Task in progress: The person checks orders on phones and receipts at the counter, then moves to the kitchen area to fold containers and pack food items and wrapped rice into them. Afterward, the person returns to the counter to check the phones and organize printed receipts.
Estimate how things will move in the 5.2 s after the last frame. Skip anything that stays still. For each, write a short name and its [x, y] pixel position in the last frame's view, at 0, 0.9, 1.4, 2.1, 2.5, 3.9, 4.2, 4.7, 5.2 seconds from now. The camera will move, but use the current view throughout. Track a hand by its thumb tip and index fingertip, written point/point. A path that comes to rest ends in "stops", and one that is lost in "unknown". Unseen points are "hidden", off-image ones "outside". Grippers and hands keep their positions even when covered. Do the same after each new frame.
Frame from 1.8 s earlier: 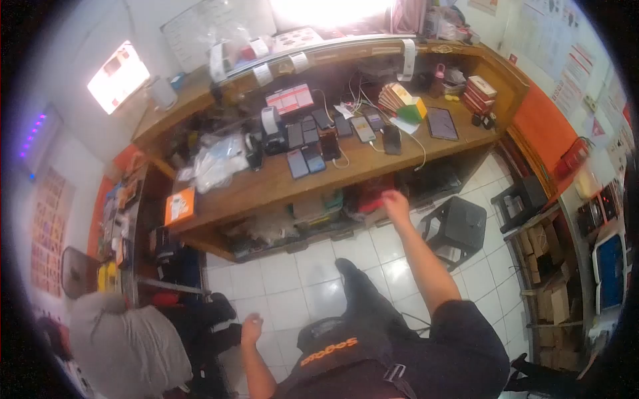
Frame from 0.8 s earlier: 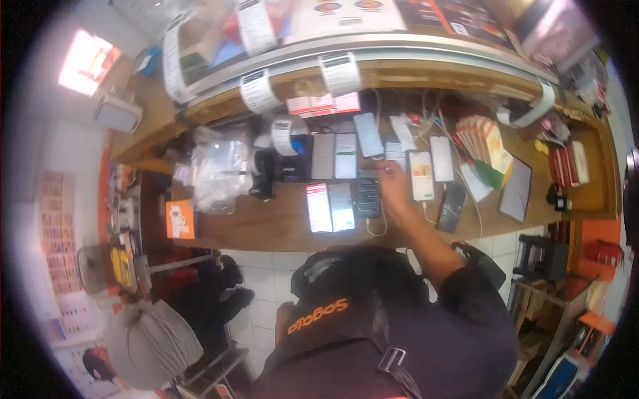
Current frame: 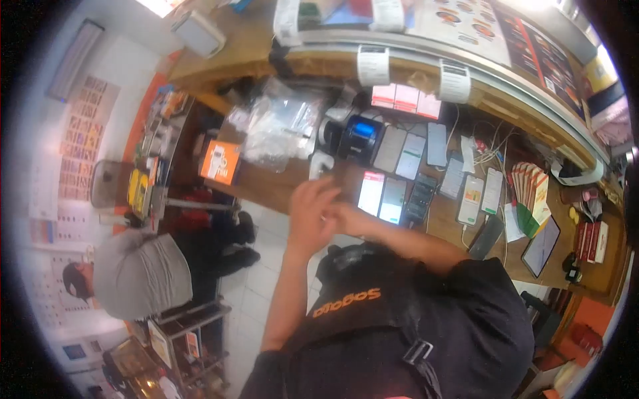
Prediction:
white printed receipt: [321, 167] [362, 219] [374, 147] [412, 102] [412, 82] hidden hidden hidden hidden
white printed receipt: hidden [404, 221] [451, 205] [444, 207] [441, 208] [275, 298] [241, 366] outside outside
left hand: [327, 208]/[329, 191] [370, 203]/[370, 202] [395, 165]/[391, 154] [444, 61]/[452, 49] [437, 77]/[446, 67] [268, 314]/[268, 298] [228, 383]/[225, 379] outside outside
right hand: [330, 226]/[325, 217] [394, 209]/[393, 206] [449, 189]/[454, 173] [430, 141]/[427, 134] [451, 182]/[451, 177] [264, 310]/[250, 299] [246, 367]/[240, 361] [200, 367]/[201, 363] outside

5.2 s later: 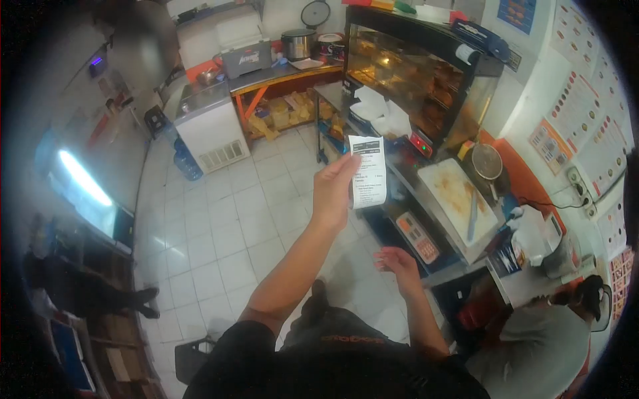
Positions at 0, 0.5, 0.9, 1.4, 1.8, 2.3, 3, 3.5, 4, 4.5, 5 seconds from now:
white printed receipt: [367, 172] [382, 84] [439, 55] [469, 60] [494, 67] [450, 43] stops
red and white cardboard meal box: hidden hidden hidden hidden hidden hidden [424, 11] [353, 51] [353, 101] [403, 135] [436, 162]
left hand: [356, 157]/[363, 152] [375, 66]/[381, 66] [431, 40]/[432, 33] [447, 43]/[448, 37] [470, 48]/[471, 44] [426, 37]/[426, 26] [406, 1]/outside [346, 53]/[346, 50] [349, 93]/[350, 93] [380, 133]/[388, 139] [415, 148]/[415, 151]
right hand: [389, 258]/[384, 251] [415, 200]/[414, 201] [432, 148]/[430, 149] [420, 146]/[420, 149] [402, 128]/[404, 134] [400, 142]/[401, 145] [400, 151]/[399, 152] [394, 103]/[391, 105] [376, 110]/[370, 112] [391, 149]/[394, 156] [426, 180]/[428, 182]

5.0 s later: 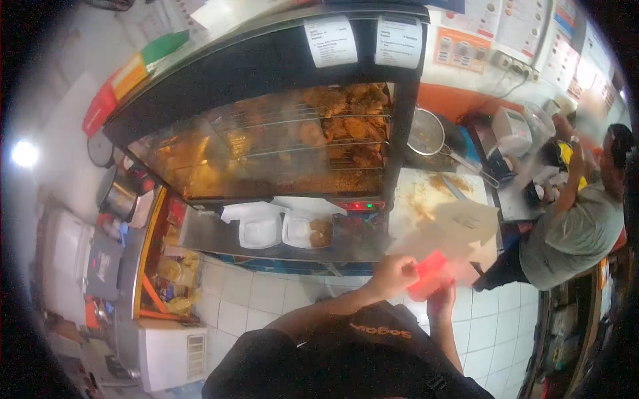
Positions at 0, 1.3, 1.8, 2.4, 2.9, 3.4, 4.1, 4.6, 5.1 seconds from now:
red and white cardboard meal box: [442, 251] [358, 241] [345, 284] [327, 277] [351, 254] [369, 247] [375, 233] stops
red and white cardboard meal box: hidden hidden [453, 211] [453, 211] [453, 211] [454, 213] [470, 227] [461, 226] [451, 225]
left hand: [415, 273]/[415, 271] [348, 292]/[356, 279] [340, 294]/[342, 282] [323, 268]/[324, 258] [347, 256]/[350, 250] [345, 238]/[341, 241] [497, 305]/[517, 259] [425, 304]/[430, 291] [425, 272]/[420, 263]
right hand: [449, 279]/[445, 270] [387, 261]/[392, 233] [374, 293]/[356, 265] [345, 295]/[348, 280] [364, 267]/[369, 258] [448, 248]/[452, 255] [474, 253]/[474, 249] [452, 271]/[451, 263] [457, 272]/[466, 258]

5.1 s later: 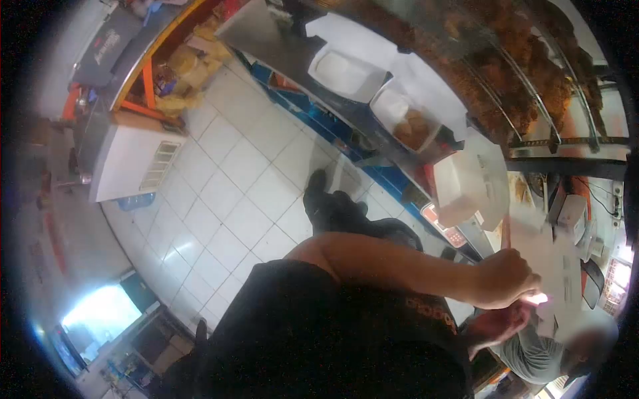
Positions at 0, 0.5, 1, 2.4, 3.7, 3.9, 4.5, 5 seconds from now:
red and white cardboard meal box: [467, 185] [467, 185] [467, 185] [467, 185] [475, 203] [421, 195] [287, 31] [270, 17]
red and white cardboard meal box: [544, 269] [512, 285] [530, 235] [524, 289] [249, 97] [209, 75] [209, 7] outside
left hand: [522, 304]/[523, 290] [484, 291]/[480, 285] [491, 286]/[500, 287] [479, 231]/[483, 210] [227, 121]/[231, 124] [197, 107]/[203, 111] [205, 35]/[205, 38] [205, 20]/[205, 19]
right hand: [519, 312]/[526, 303] [516, 293]/[518, 284] [530, 312]/[539, 287] [481, 274]/[494, 274] [459, 234]/[462, 228] [439, 219]/[451, 204] [300, 50]/[315, 50] [254, 74]/[272, 71]

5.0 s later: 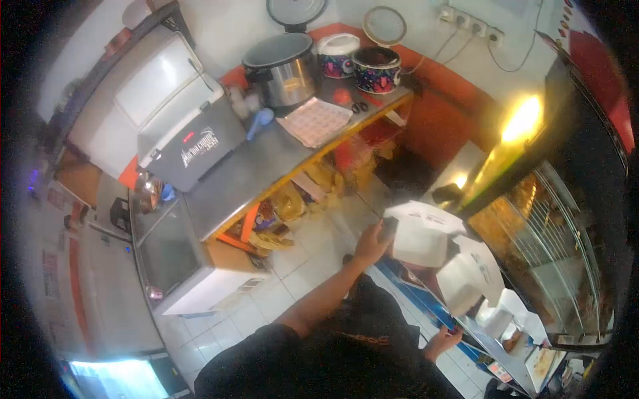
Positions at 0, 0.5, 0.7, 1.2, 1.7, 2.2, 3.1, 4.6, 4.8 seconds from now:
red and white cardboard meal box: [421, 235] [394, 199] [394, 199] [394, 199] [394, 199] [394, 199] [394, 199] [424, 247] [427, 238]
wrapped rice ball: hidden hidden hidden hidden hidden hidden [335, 203] [424, 242] [424, 242]
wrapped rice ball: hidden hidden hidden [203, 118] [210, 120] [208, 123] [341, 209] [460, 275] [460, 275]
left hand: [389, 234]/[379, 222] [253, 186]/[253, 186] [203, 194]/[205, 197] [209, 203]/[205, 204] [214, 200]/[209, 201] [211, 200]/[206, 201] [325, 189]/[339, 186] [399, 227]/[404, 223] [405, 227]/[408, 223]
right hand: [445, 326]/[458, 324] [341, 140]/[348, 132] [258, 96]/[260, 88] [200, 113]/[196, 115] [207, 116]/[207, 113] [206, 123]/[209, 124] [331, 212]/[348, 206] [452, 270]/[456, 270] [465, 285]/[471, 285]

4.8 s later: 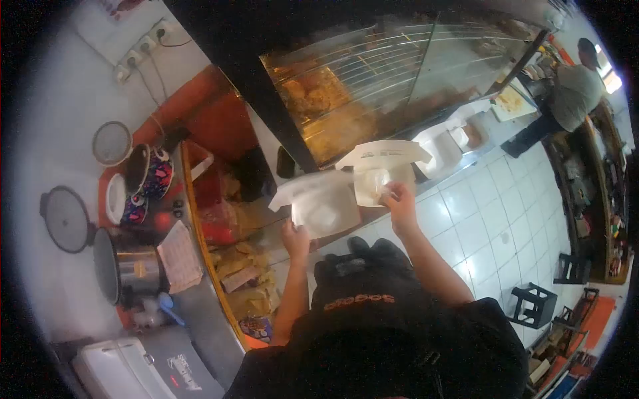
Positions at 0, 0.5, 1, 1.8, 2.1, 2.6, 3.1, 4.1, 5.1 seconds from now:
small clear plastic bag: [385, 187] [392, 216] [490, 152] [515, 53] [484, 41] [508, 113] [420, 165] [516, 79] [411, 189]
fried chicken piece: hidden hidden hidden hidden [466, 25] [486, 110] [389, 166] stops
fried chicken piece: hidden hidden hidden hidden hidden hidden hidden [500, 71] [339, 208]
left hand: [300, 227]/[298, 220] [380, 221]/[378, 212] [473, 144]/[476, 148] [494, 90]/[501, 78] [499, 93]/[504, 80] [408, 204]/[404, 196] [405, 198]/[394, 194] [385, 213]/[374, 209] [304, 227]/[297, 225]
right hand: [384, 195]/[387, 188] [397, 217]/[397, 206] [508, 152]/[500, 148] [512, 54]/[513, 45] [484, 41]/[481, 37] [505, 107]/[500, 95] [423, 167]/[419, 157] [513, 77]/[505, 71] [410, 194]/[413, 196]

